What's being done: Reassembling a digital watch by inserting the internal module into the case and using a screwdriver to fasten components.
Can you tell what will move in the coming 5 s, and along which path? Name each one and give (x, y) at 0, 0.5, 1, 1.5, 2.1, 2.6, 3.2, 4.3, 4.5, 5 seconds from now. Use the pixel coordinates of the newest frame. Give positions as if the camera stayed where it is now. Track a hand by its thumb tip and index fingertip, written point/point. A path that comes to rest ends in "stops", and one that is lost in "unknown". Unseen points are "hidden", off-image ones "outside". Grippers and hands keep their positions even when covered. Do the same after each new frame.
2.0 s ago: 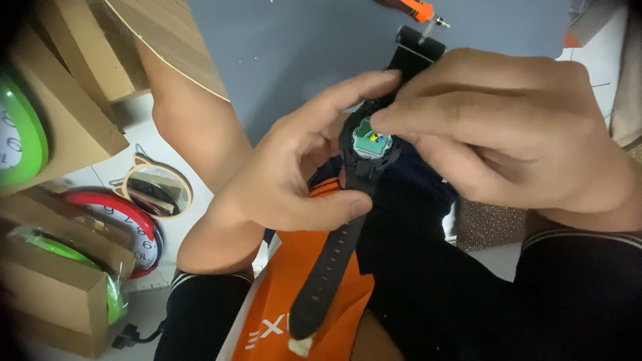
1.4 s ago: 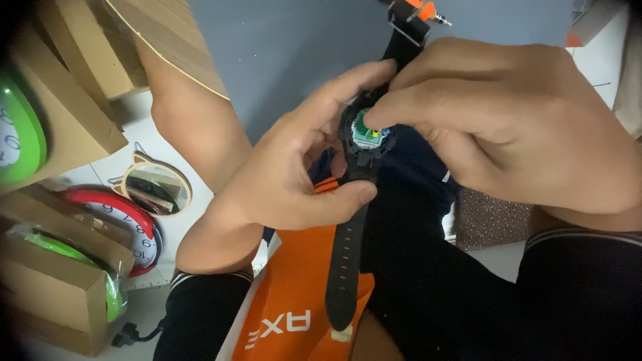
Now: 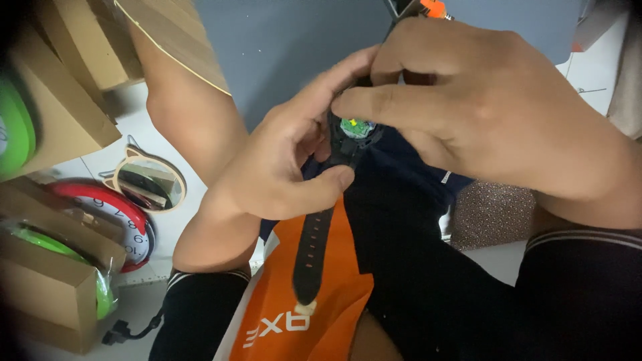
black digital watch with strap: (355, 123) (351, 119) (348, 123) (347, 126) (346, 131) (345, 135) (339, 139) (345, 129) (344, 127) (344, 122)
round green circuit board: (356, 123) (356, 117) (353, 123) (351, 130) (350, 135) (356, 121) (348, 137) (357, 128) (353, 122) (351, 118)
left hand: (344, 171)/(366, 54) (344, 165)/(363, 49) (340, 166)/(359, 52) (334, 170)/(356, 62) (337, 177)/(359, 70) (338, 185)/(365, 81) (341, 190)/(369, 76) (352, 176)/(375, 71) (349, 176)/(371, 71) (349, 171)/(367, 65)
right hand: (392, 105)/(351, 109) (385, 101)/(353, 101) (387, 101)/(350, 107) (385, 120)/(350, 120) (375, 121)/(352, 124) (368, 109)/(334, 123) (361, 135)/(355, 119) (352, 130)/(371, 113) (356, 125)/(365, 115) (360, 121)/(360, 96)

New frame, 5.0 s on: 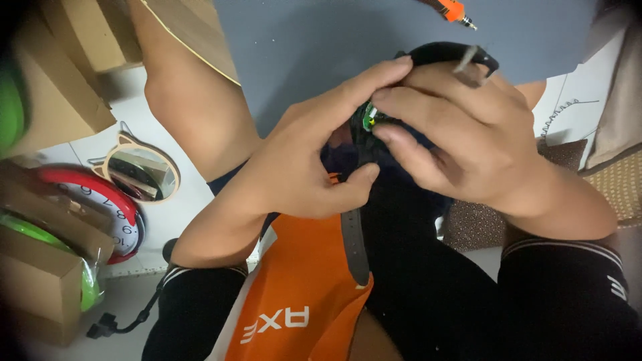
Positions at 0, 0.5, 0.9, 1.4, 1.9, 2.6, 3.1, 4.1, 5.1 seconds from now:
black digital watch with strap: (366, 121) (366, 118) (363, 116) (360, 116) (360, 109) (362, 105) (365, 97) (333, 47) (361, 88)
round green circuit board: (371, 117) (371, 117) (369, 114) (364, 116) (367, 102) (368, 97) (379, 99) (372, 109) hidden
orange and black screwdriver: (445, 6) (445, 6) (445, 6) (445, 6) (445, 6) (445, 6) (445, 6) (445, 6) (455, 103)
left hand: (365, 171)/(396, 65) (363, 168)/(389, 61) (361, 164)/(385, 59) (362, 162)/(383, 59) (366, 153)/(387, 50) (368, 144)/(384, 50) (373, 141)/(383, 45) (340, 102)/(327, 5) (355, 143)/(364, 30)
right hand: (379, 122)/(383, 96) (407, 106)/(376, 101) (400, 109)/(377, 90) (381, 112)/(376, 99) (371, 100)/(381, 87) (377, 104)/(382, 87) (378, 104)/(388, 90) (414, 75)/(412, 52) (418, 109)/(474, 78)

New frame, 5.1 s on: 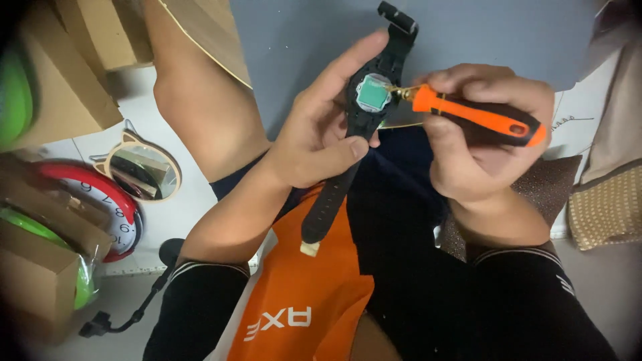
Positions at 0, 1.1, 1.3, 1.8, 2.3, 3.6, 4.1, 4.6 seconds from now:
orange and black screwdriver: (466, 112) (439, 97) (435, 99) (442, 102) (441, 113) (433, 107) stops
left hand: (364, 147)/(377, 39) (371, 144)/(374, 51) (368, 147)/(369, 53) (368, 145)/(370, 55) (369, 148)/(371, 59) (369, 151)/(370, 60) (374, 146)/(369, 57) (372, 146)/(367, 57)
right hand: (427, 117)/(484, 90) (411, 102)/(448, 81) (408, 106)/(441, 81) (415, 106)/(454, 86) (405, 114)/(447, 97) (406, 114)/(438, 92) stops

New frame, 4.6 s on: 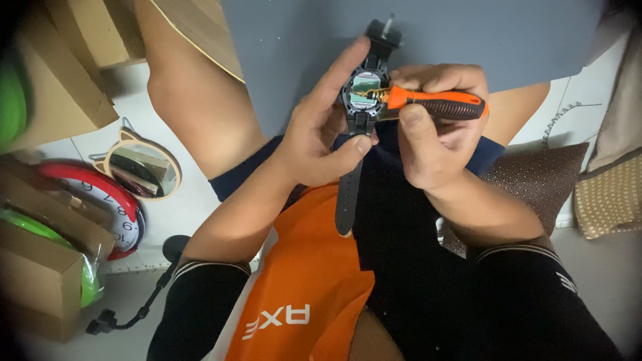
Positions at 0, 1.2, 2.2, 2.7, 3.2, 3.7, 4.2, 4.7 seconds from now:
black digital watch with strap: (364, 91) (363, 88) (371, 89) (369, 93) (363, 87) (362, 84) (337, 55) (344, 48)
orange and black screwdriver: (425, 101) (421, 98) (417, 117) (412, 106) (394, 123) (384, 116) (416, 79) (389, 142)
left hand: (368, 144)/(361, 53) (365, 140)/(363, 53) (379, 129)/(378, 46) (374, 131)/(384, 48) (369, 132)/(378, 44) (369, 127)/(376, 41) (351, 100)/(322, 16) (358, 95)/(329, 11)
right hand: (401, 112)/(433, 87) (397, 110)/(428, 85) (386, 108)/(381, 79) (404, 98)/(386, 82) (387, 84)/(375, 77) (379, 83)/(380, 78) (425, 64)/(418, 34) (382, 128)/(371, 94)

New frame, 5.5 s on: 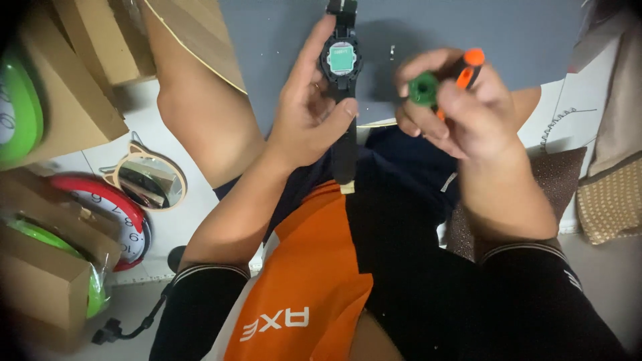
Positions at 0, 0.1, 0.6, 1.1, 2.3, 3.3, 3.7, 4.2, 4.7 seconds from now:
black digital watch with strap: (341, 59) (341, 60) (353, 67) (357, 75) (354, 79) (357, 83) stops
round green circuit board: (423, 89) (428, 76) (377, 80) (359, 71) (354, 75) (358, 80) stops
orange and black screwdriver: (460, 83) (456, 71) (414, 94) (389, 96) (400, 93) (413, 100) (392, 106) (385, 111) (410, 107)
left hand: (353, 106)/(329, 25) (352, 107)/(331, 27) (368, 118)/(344, 36) (367, 124)/(350, 43) (368, 127)/(352, 48) (362, 132)/(350, 51) (364, 133)/(354, 52) (363, 133)/(355, 52) (361, 133)/(350, 53)
right hand: (442, 96)/(408, 74) (453, 76)/(414, 60) (360, 97)/(387, 77) (347, 93)/(370, 66) (366, 87)/(369, 66) (380, 86)/(386, 69) (370, 88)/(371, 72) (385, 93)/(360, 70) (383, 88)/(385, 69)

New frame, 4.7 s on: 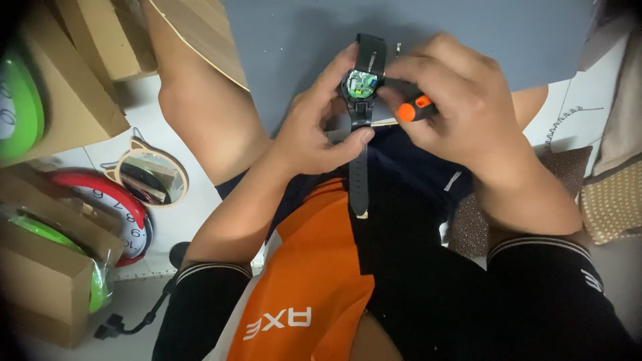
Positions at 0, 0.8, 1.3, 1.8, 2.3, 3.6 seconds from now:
orange and black screwdriver: (414, 108) (388, 109) (387, 105) (385, 106) (390, 105) (413, 120)
left hand: (364, 134)/(354, 52) (369, 127)/(352, 48) (370, 127)/(353, 48) (373, 135)/(375, 58) (372, 137)/(375, 59) (365, 134)/(357, 61)
right hand: (387, 88)/(390, 69) (377, 82)/(382, 72) (380, 99)/(393, 80) (385, 101)/(391, 76) (386, 100)/(389, 79) (395, 103)/(381, 85)

